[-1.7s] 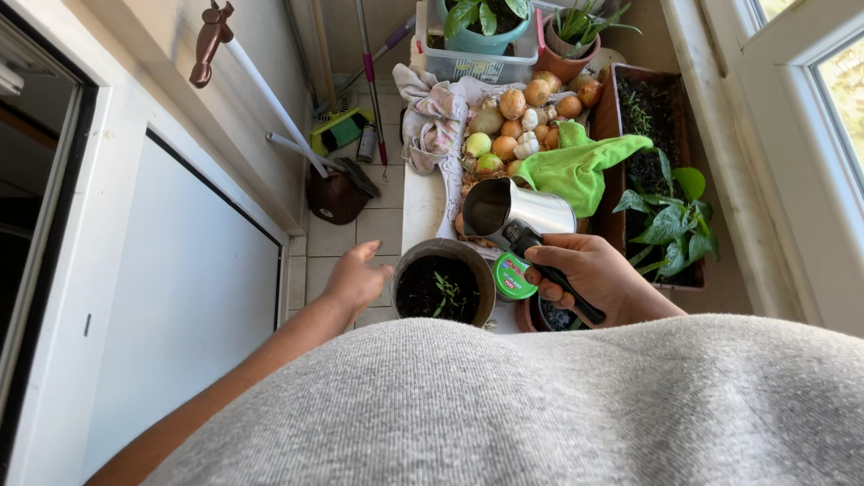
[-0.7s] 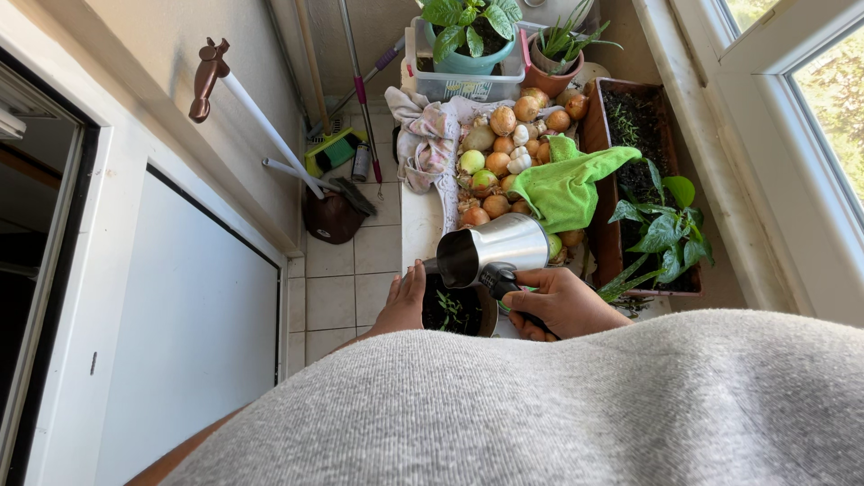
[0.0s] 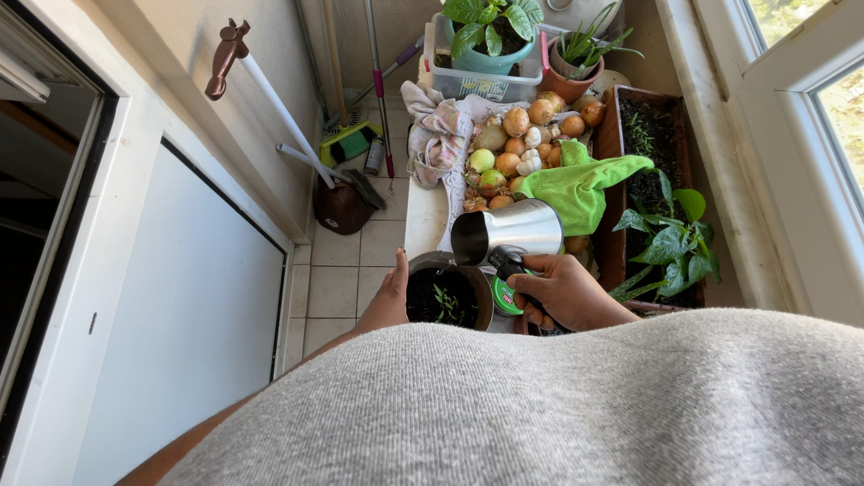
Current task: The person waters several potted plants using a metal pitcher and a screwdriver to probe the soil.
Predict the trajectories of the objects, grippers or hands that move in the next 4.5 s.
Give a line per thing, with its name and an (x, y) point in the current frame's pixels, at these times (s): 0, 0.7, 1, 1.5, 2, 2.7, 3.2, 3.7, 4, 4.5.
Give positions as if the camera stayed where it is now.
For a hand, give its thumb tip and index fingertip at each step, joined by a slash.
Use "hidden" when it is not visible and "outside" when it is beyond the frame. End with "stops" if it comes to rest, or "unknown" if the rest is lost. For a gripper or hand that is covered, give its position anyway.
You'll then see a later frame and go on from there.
steel pitcher with black handle: (506, 234) (514, 229) (524, 233) (533, 241) (530, 249) (517, 230) (485, 220) (475, 217) (481, 214) (503, 217)
left hand: (429, 322)/(397, 248) (415, 317)/(394, 249) (411, 314)/(394, 248) (411, 311)/(392, 245) (416, 314)/(389, 241) (424, 318)/(389, 242) stops
right hand: (510, 279)/(513, 295) (518, 272)/(525, 294) (525, 277)/(531, 300) (531, 289)/(531, 304) (530, 299)/(532, 313) (518, 280)/(521, 295) (490, 275)/(499, 288) (480, 269)/(483, 278) (488, 265)/(493, 279) (506, 269)/(511, 284)

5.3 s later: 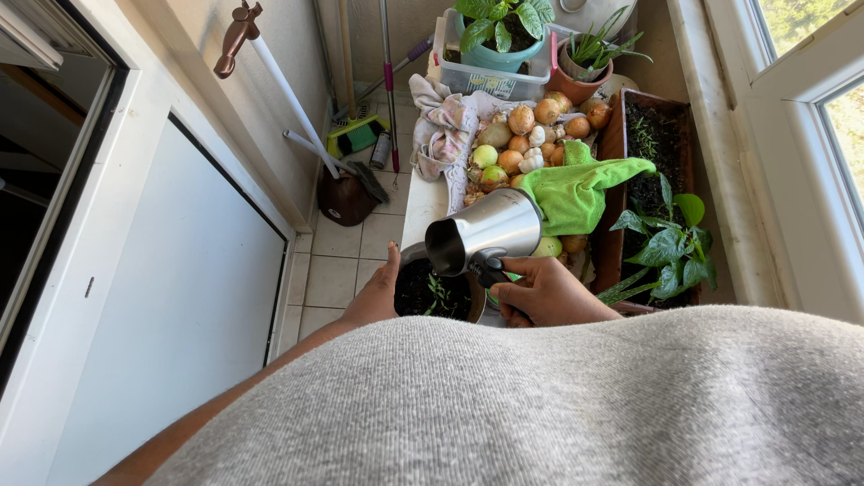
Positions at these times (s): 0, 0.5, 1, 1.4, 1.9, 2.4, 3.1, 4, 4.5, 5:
steel pitcher with black handle: (483, 234) (461, 239) (469, 249) (485, 253) (512, 261) (530, 254) (524, 228) (497, 221) stops
left hand: (417, 317)/(389, 238) (424, 324)/(387, 238) (426, 324)/(388, 240) (419, 320)/(388, 239) (411, 312)/(393, 238) (399, 310)/(387, 239) (405, 314)/(387, 245) (411, 315)/(398, 251) (416, 316)/(396, 251) (418, 317)/(395, 250)
right hand: (492, 293)/(487, 292) (476, 302)/(473, 285) (492, 316)/(490, 281) (511, 322)/(500, 288) (548, 300)/(527, 307) (549, 326)/(544, 303) (543, 288)/(536, 287) (523, 277)/(513, 282) (516, 279)/(512, 283) (516, 283)/(512, 287)

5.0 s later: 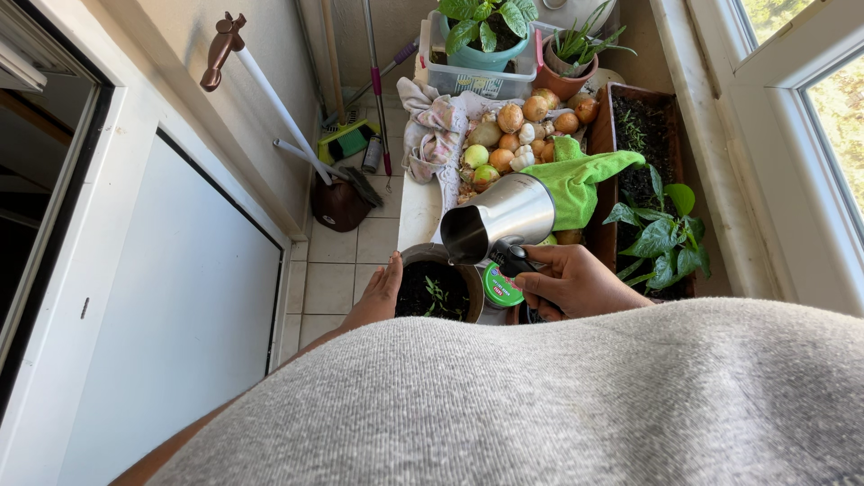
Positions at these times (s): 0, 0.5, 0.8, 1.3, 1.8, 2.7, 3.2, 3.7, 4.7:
steel pitcher with black handle: (497, 220) (506, 230) (506, 229) (507, 230) (512, 229) (513, 214) (527, 208) (551, 212) (565, 232)
left hand: (421, 319)/(395, 253) (418, 318)/(396, 256) (421, 320)/(399, 256) (426, 322)/(403, 255) (435, 286)/(434, 279) (475, 297)/(441, 209) (550, 224)/(476, 157) (572, 223)/(532, 175) (424, 139)/(437, 188)
right hand: (515, 281)/(511, 284) (521, 287)/(518, 289) (520, 282)/(516, 292) (518, 284)/(515, 295) (520, 275)/(520, 295) (520, 259)/(517, 278) (539, 242)/(528, 256) (588, 229)/(578, 241) (608, 245)/(600, 254)

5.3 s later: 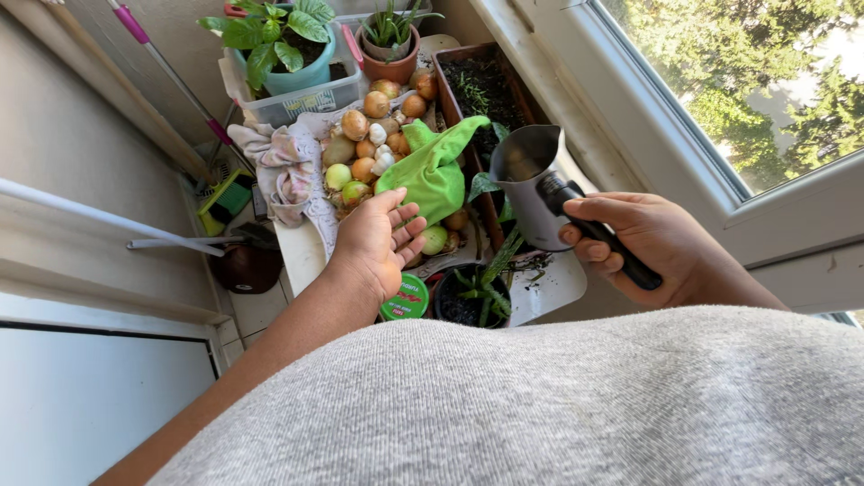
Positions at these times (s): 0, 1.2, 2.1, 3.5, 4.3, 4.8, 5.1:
steel pitcher with black handle: (541, 186) (598, 163) (593, 158) (598, 154) (595, 154) (582, 156) (586, 158)
left hand: (398, 190)/(401, 197) (499, 148)/(481, 178) (501, 165)/(495, 194) (471, 146)/(475, 174) stops
right hand: (577, 201)/(574, 216) (606, 202)/(607, 219) (611, 194)/(611, 214) (608, 198)/(610, 214) (601, 198)/(604, 214) (589, 204)/(593, 220) (587, 204)/(587, 219)

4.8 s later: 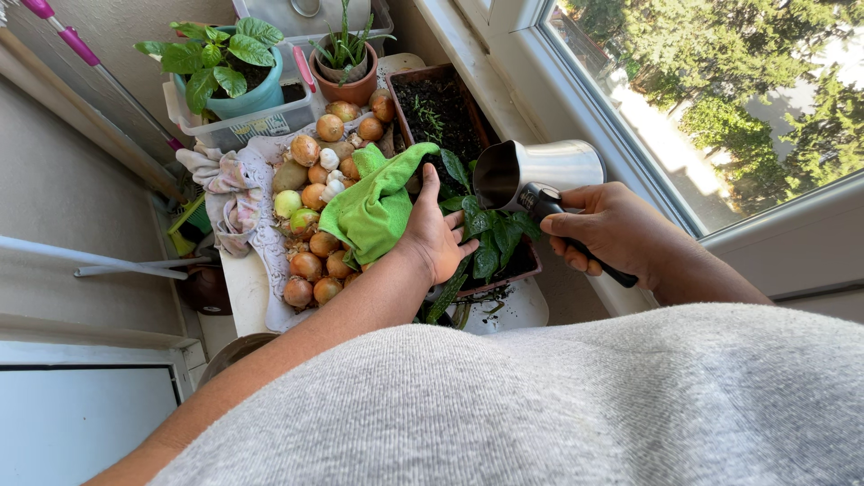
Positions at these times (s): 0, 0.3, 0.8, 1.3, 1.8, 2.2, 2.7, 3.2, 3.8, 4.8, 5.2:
steel pitcher with black handle: (536, 175) (540, 177) (536, 173) (540, 171) (554, 179) (556, 189) (554, 194) (561, 220) (559, 239) (550, 204) (549, 183)
left hand: (425, 166)/(433, 192) (424, 166)/(437, 194) (424, 165)/(440, 191) (425, 171)/(445, 197) (429, 181)/(439, 201) (426, 187)/(431, 212) (420, 200)/(436, 231) (460, 193)/(456, 226) (459, 187)/(465, 215) (448, 190)/(450, 214) (438, 195)/(440, 219)
right hand: (546, 224)/(551, 240) (544, 224)/(546, 239) (539, 226)/(539, 239) (541, 214)/(546, 231) (548, 215)/(550, 230) (567, 207)/(568, 218) (577, 198)/(574, 205) (569, 237)/(562, 245) (544, 266)/(538, 276) (582, 197)/(561, 204) (586, 171)/(573, 179)

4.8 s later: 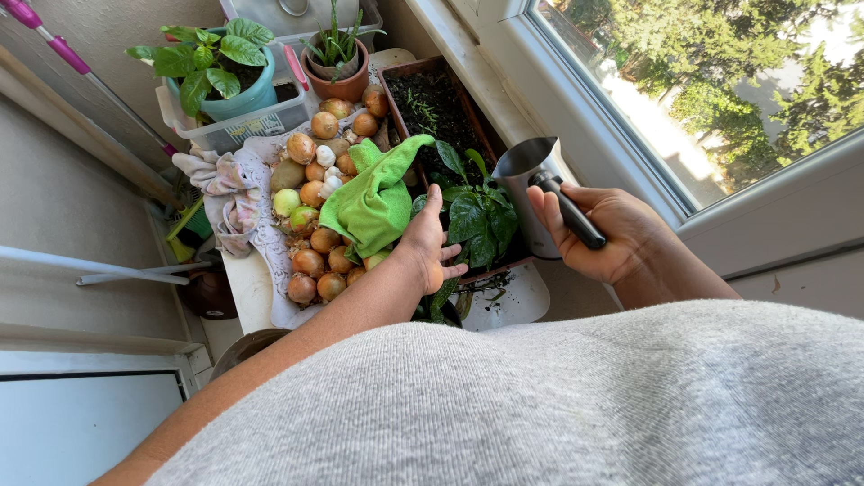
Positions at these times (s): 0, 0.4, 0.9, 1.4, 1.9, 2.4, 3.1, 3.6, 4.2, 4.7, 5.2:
steel pitcher with black handle: (536, 193) (534, 172) (522, 197) (512, 199) (539, 226) (575, 237) (578, 252) (585, 247) (579, 242) (548, 234) (415, 259)
left hand: (434, 185)/(439, 210) (424, 191)/(428, 215) (501, 203)/(469, 113) (509, 197)/(498, 145) (540, 215)/(532, 157) (495, 196)/(468, 152) (472, 235)/(447, 211) (480, 243)/(455, 220) (477, 241)/(453, 220) (452, 263)/(428, 245) (333, 313)/(311, 291)
right hand: (567, 185)/(547, 193) (570, 158)/(557, 167) (576, 170)/(558, 185) (574, 176)/(542, 190) (515, 243)/(573, 153) (539, 237)/(571, 199) (552, 264)/(600, 216) (551, 245)/(595, 208) (545, 242)/(591, 199) (512, 243)/(554, 177) (375, 279)/(408, 199)

